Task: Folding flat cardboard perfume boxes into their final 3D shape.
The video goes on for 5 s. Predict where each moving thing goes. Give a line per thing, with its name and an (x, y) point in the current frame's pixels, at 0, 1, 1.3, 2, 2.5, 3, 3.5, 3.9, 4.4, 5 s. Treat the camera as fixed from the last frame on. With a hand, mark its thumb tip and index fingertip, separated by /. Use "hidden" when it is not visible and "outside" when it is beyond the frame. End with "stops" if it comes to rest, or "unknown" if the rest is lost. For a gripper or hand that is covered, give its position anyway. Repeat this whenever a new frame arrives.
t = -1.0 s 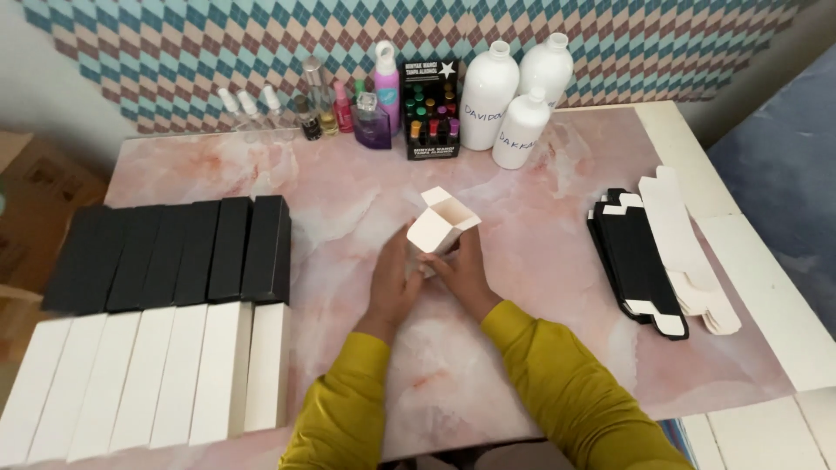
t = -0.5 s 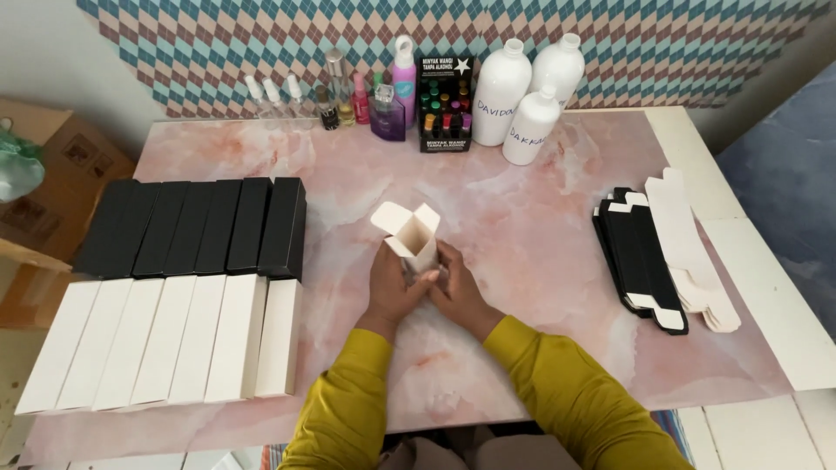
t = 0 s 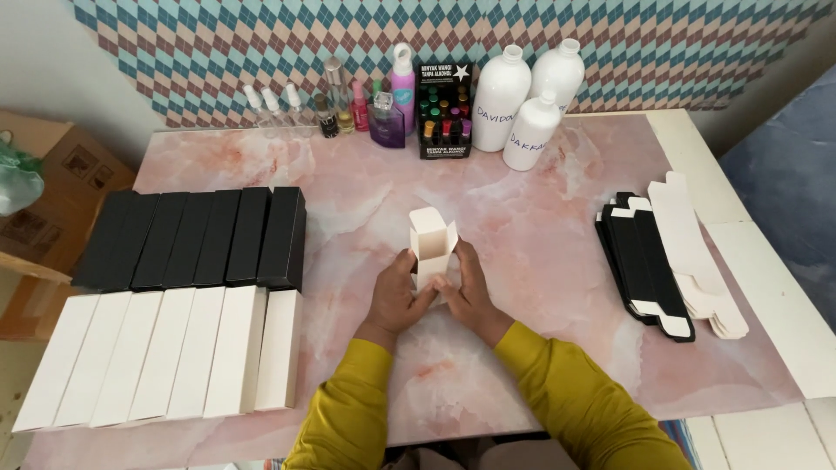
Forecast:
white cardboard perfume box: (432, 253) (438, 263) (438, 269) (438, 269) (435, 268) (433, 266) (435, 266) (439, 259) (415, 241) (418, 248)
left hand: (439, 283)/(416, 246) (448, 289)/(433, 266) (452, 289)/(431, 262) (455, 280)/(427, 256) (451, 286)/(421, 259) (451, 276)/(426, 260) (450, 282)/(428, 268) (447, 296)/(427, 253) (415, 251)/(389, 216) (419, 252)/(402, 213)
right hand: (438, 277)/(450, 233) (434, 279)/(443, 272) (429, 279)/(447, 271) (442, 278)/(438, 263) (429, 277)/(433, 264) (435, 271)/(434, 266) (429, 285)/(427, 267) (435, 279)/(434, 268) (418, 281)/(422, 267) (437, 250)/(449, 214)

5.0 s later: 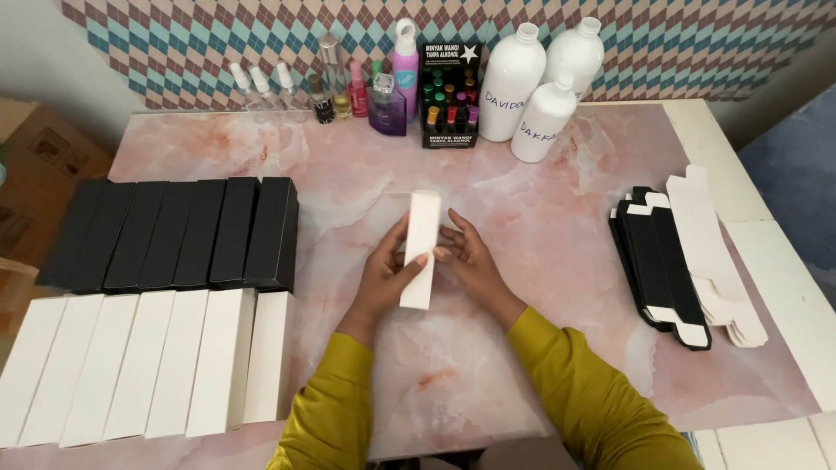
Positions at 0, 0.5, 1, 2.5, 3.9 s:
white cardboard perfume box: (419, 249) (423, 243) (448, 255) (447, 270) (447, 265)
left hand: (421, 255)/(403, 211) (429, 264)/(403, 226) (449, 282)/(437, 243) (462, 287)/(434, 242) (457, 285)/(437, 269)
right hand: (440, 251)/(454, 211) (437, 273)/(442, 254) (450, 263)/(478, 217) (449, 278)/(461, 256) (456, 288)/(450, 267)

